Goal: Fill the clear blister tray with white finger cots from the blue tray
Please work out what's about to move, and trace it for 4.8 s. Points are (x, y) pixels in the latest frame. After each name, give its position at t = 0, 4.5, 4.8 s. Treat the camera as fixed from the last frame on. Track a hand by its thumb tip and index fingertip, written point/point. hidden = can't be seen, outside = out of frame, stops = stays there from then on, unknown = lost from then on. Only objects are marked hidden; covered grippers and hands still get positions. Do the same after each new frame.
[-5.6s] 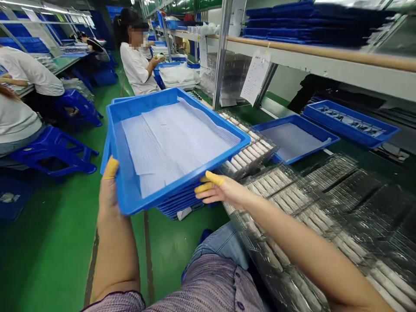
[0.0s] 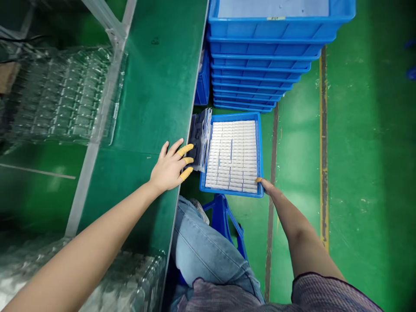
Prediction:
blue tray of white finger cots: (232, 155) (188, 139) (189, 139)
clear plastic blister tray: (62, 95) (78, 88) (14, 52)
left hand: (190, 167)/(193, 163) (55, 133)/(63, 128) outside
right hand: (255, 174)/(256, 174) (220, 186)/(215, 163) (221, 180)/(222, 158)

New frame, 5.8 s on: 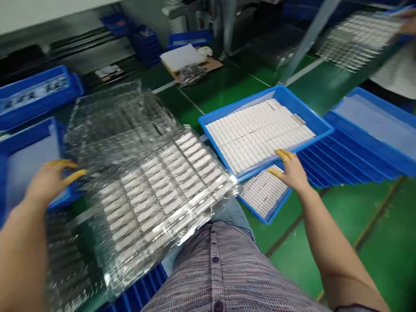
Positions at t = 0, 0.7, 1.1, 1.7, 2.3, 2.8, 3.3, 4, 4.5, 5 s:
blue tray of white finger cots: (263, 133) (258, 124) stops
clear plastic blister tray: hidden (138, 174) (145, 197) (150, 195) (149, 197) (151, 198) (154, 199) (156, 198) (159, 203) (159, 197)
bunch of white finger cots: hidden hidden hidden hidden hidden (234, 136) (232, 124) (232, 113) (230, 115) (216, 131)
right hand: (266, 167)/(270, 156) (246, 154)/(253, 154) (246, 142)/(245, 139) (239, 144)/(232, 130) (235, 142)/(228, 130) (232, 146)/(227, 132) (233, 132)/(227, 121) (230, 123)/(228, 108) (230, 124)/(224, 109) (220, 147)/(205, 120)

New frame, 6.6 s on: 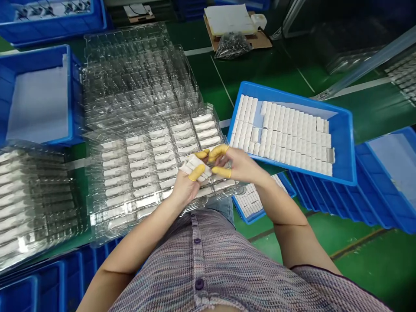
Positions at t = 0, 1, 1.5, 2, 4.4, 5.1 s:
bunch of white finger cots: (196, 168) (190, 169) (185, 172) (184, 172) (117, 185) (132, 191)
left hand: (204, 166)/(198, 156) (198, 166)/(195, 159) (192, 168)/(189, 160) (191, 167)/(189, 161) (137, 192)/(134, 179) (135, 192)/(143, 174)
right hand: (215, 164)/(215, 154) (251, 136)/(257, 127) (248, 133)/(255, 126) (247, 134)/(255, 125) (110, 197)/(106, 172) (122, 162)/(127, 154)

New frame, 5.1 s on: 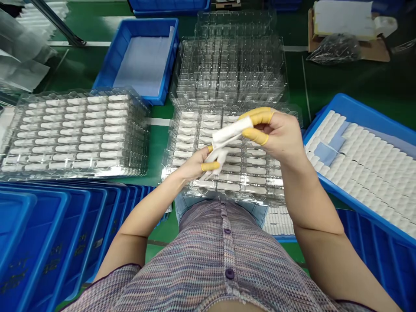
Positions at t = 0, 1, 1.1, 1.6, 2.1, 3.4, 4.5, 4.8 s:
bunch of white finger cots: (214, 162) (180, 140) (180, 142) (191, 160) (181, 147) (208, 147) (215, 164) (212, 158)
single white finger cot: (232, 131) (201, 183) (200, 183) hidden hidden hidden hidden hidden
left hand: (222, 165)/(222, 152) (179, 132)/(181, 129) (180, 134)/(181, 131) (194, 160)/(196, 147) (173, 137)/(181, 135) (223, 156)/(219, 147) (229, 172)/(224, 162) (230, 170)/(217, 168)
right hand: (237, 134)/(237, 129) (205, 178)/(207, 177) (204, 177)/(206, 176) (204, 162)/(193, 162) (200, 185)/(203, 186) (231, 148)/(222, 150) (210, 177)/(197, 152) (213, 188)/(209, 142)

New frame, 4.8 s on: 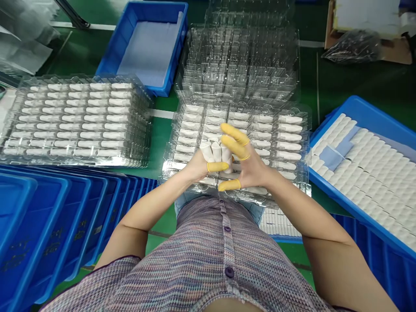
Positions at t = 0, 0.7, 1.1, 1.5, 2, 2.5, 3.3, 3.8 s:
bunch of white finger cots: (216, 154) (216, 131) (218, 137) (224, 145) (220, 147) (214, 141) (207, 134) (208, 140)
left hand: (233, 168)/(219, 165) (224, 137)/(225, 126) (234, 149)/(230, 128) (227, 166)/(230, 110) (230, 157)/(227, 111) (207, 148)/(218, 107) (223, 143)/(208, 141) (220, 145)/(210, 141)
right hand: (214, 185)/(214, 138) (223, 139)/(215, 106) (203, 142)/(207, 133) (205, 117)/(212, 133) unknown

